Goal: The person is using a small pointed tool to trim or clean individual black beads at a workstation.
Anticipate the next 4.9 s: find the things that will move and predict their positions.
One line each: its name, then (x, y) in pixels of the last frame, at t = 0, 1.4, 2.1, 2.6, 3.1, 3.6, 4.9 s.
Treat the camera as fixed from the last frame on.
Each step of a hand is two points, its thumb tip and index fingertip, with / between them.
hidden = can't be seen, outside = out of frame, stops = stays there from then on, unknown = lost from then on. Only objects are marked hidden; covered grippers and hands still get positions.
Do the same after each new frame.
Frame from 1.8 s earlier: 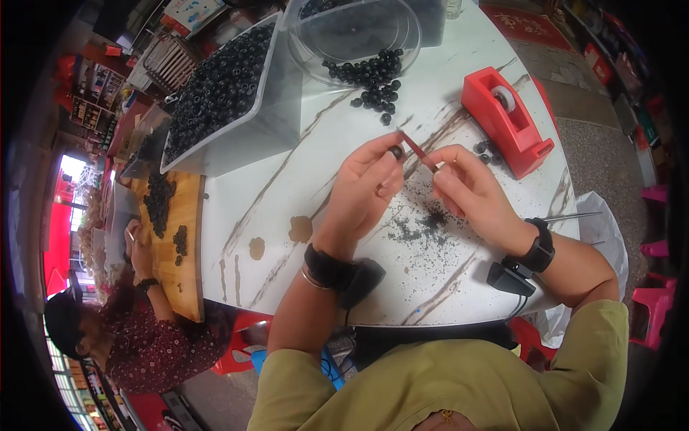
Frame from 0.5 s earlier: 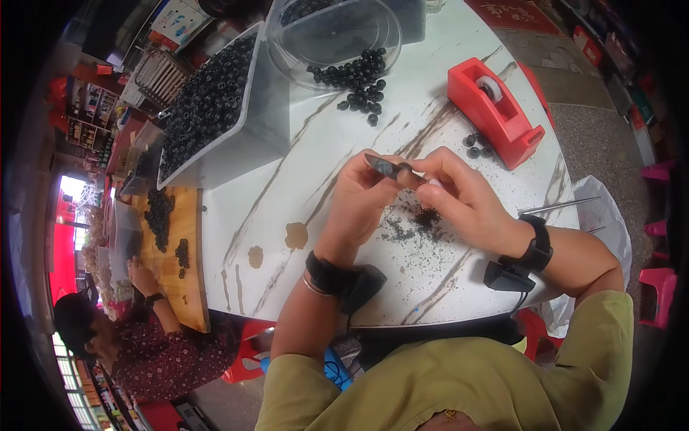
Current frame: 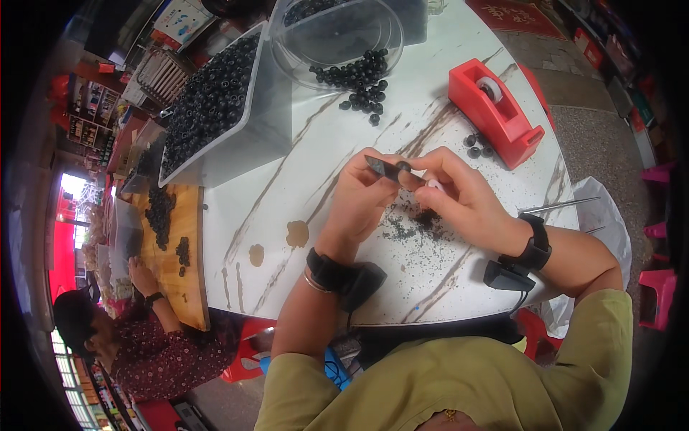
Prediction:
small pointed knife: (401, 176) (410, 142) (403, 159) (398, 180) (399, 181) (397, 182) (417, 140)
black bead: (403, 168) (352, 129) (357, 178) (367, 184) (367, 185) (367, 184) hidden
black bead: hidden hidden (379, 168) (400, 172) (399, 174) (398, 174) hidden
left hand: (397, 178)/(389, 169) (367, 105)/(370, 116) (376, 177)/(366, 164) (393, 182)/(391, 171) (394, 186)/(391, 173) (394, 188)/(387, 176) (378, 109)/(364, 101)
right hand: (425, 196)/(412, 172) (430, 164)/(419, 157) (425, 179)/(412, 169) (423, 199)/(410, 174) (424, 197)/(411, 180) (422, 199)/(409, 179) (410, 168)/(416, 179)

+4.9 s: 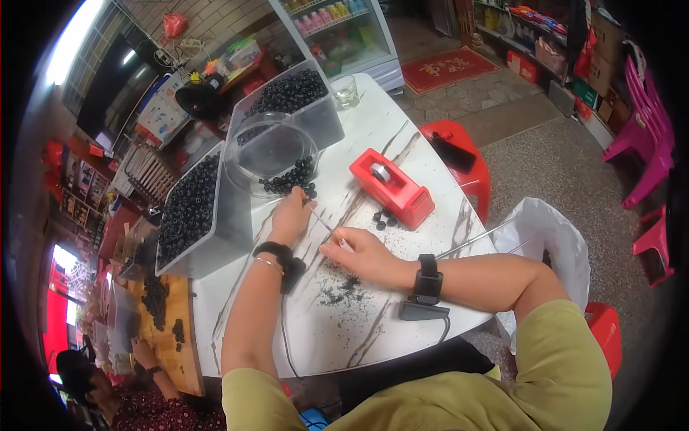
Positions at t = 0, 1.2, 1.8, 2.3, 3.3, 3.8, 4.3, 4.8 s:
small pointed knife: (328, 228) (318, 255) (320, 259) (321, 255) (320, 229) (322, 220) (319, 221) (317, 236)
left hand: (314, 205)/(303, 201) (315, 256)/(313, 248) (320, 261)/(315, 254) (320, 263)/(314, 255) (307, 254)/(305, 254) (281, 215)/(289, 214) (314, 207)/(306, 206) (304, 248)/(312, 240)
right hand: (325, 250)/(335, 257) (338, 264)/(325, 247) (340, 269)/(329, 254) (342, 268)/(332, 255) (337, 246)/(330, 240) (338, 234)/(332, 233) (336, 233)/(331, 233) (335, 246)/(328, 245)

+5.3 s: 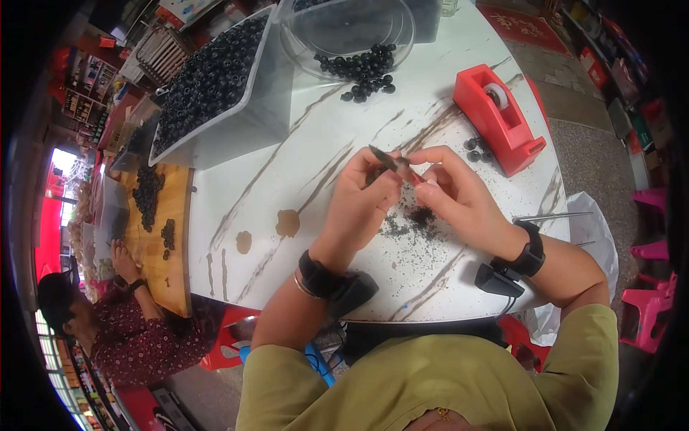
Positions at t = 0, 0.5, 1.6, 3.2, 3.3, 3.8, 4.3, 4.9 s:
small pointed knife: (399, 168) (403, 169) (399, 178) (416, 143) (417, 141) (416, 141) stops
left hand: (395, 173)/(393, 159) (398, 178)/(400, 161) (396, 182)/(397, 164) (160, 101)/(160, 106) (159, 97)/(160, 103) (159, 67)/(166, 70) (167, 25)/(188, 22) (346, 98)/(343, 95)
right hand: (423, 188)/(413, 162) (424, 193)/(415, 175) (422, 200)/(416, 181) (434, 163)/(426, 158) (435, 162)/(427, 157) (433, 165)/(425, 157) (436, 158)/(426, 156) (433, 158)/(424, 153)

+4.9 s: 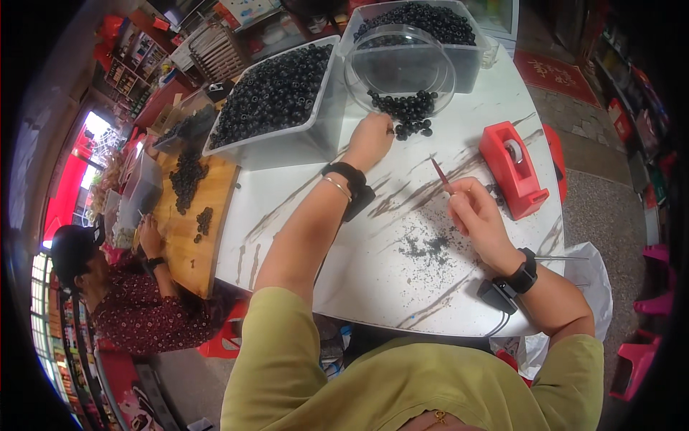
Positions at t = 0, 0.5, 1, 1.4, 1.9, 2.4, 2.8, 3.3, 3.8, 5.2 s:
small pointed knife: (444, 178) (438, 187) (433, 197) (429, 201) (432, 195) (443, 178) (444, 175) (443, 176) (447, 174) (441, 178)
black bead: hidden (426, 179) (434, 193) (432, 199) (428, 202) (419, 189) (409, 184) hidden hidden (403, 182)
left hand: (390, 134)/(388, 130) (421, 184)/(421, 176) (428, 198)/(427, 192) (427, 204)/(429, 194) (424, 201)/(425, 195) (414, 189)/(421, 182) (402, 178)/(406, 171) (446, 393)/(470, 417) (369, 407)/(388, 428) (395, 175)/(404, 170)
right hand: (455, 198)/(448, 193) (460, 203)/(451, 196) (448, 215)/(440, 194) (446, 219)/(441, 203) (447, 213)/(439, 202) (456, 198)/(445, 192) (454, 195)/(443, 190) (456, 198)/(447, 191) stops

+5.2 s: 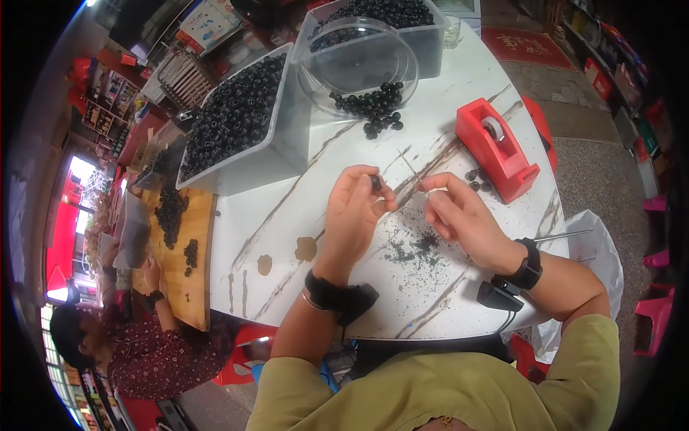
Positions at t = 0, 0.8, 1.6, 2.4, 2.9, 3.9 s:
small pointed knife: (415, 172) hidden (403, 204) (405, 201) (416, 170) (412, 171)
black bead: (375, 184) (397, 188) (399, 192) (370, 179) (356, 173) hidden
left hand: (364, 178)/(374, 170) (389, 197)/(394, 178) (383, 192)/(392, 186) (386, 197)/(389, 195) (354, 147)/(361, 150) (366, 149)/(369, 144)

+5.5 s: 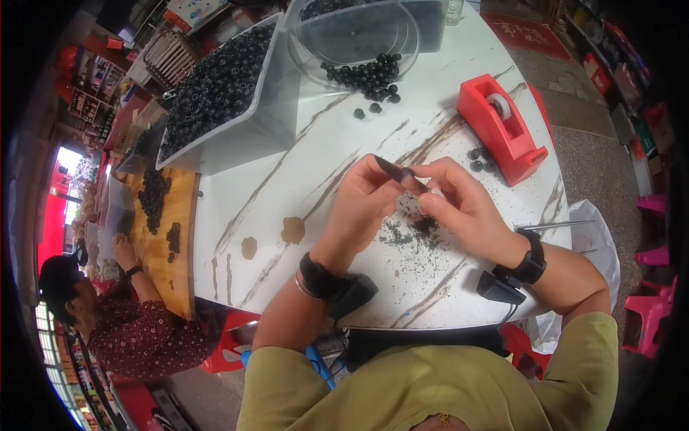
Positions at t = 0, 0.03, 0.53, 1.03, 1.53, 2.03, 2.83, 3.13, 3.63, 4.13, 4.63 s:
small pointed knife: (405, 179) (405, 178) (403, 181) (403, 182) (404, 181) (402, 183) (416, 144) (414, 143) (409, 150) (408, 164) (400, 184)
black bead: (407, 172) (408, 171) (403, 172) (404, 173) (405, 174) (405, 176) (343, 141) hidden hidden hidden hidden
black bead: (358, 113) (358, 113) (358, 113) (358, 113) (358, 113) (358, 113) (358, 113) (353, 118) (344, 127) (393, 171) (400, 175)
left hand: (400, 182)/(395, 174) (401, 181)/(395, 174) (399, 183)/(392, 175) (397, 183)/(392, 174) (398, 181)/(390, 178) (399, 186)/(393, 177) (334, 117)/(345, 122) (358, 109)/(345, 113) (332, 126)/(340, 129) (385, 175)/(390, 161) (394, 183)/(396, 170)
right hand: (427, 200)/(415, 174) (427, 200)/(416, 174) (427, 204)/(415, 178) (426, 204)/(414, 177) (428, 203)/(415, 178) (427, 205)/(416, 179) (439, 171)/(425, 154) (435, 169)/(423, 150) (434, 177)/(419, 163) (430, 186)/(415, 170) (427, 207)/(415, 177)

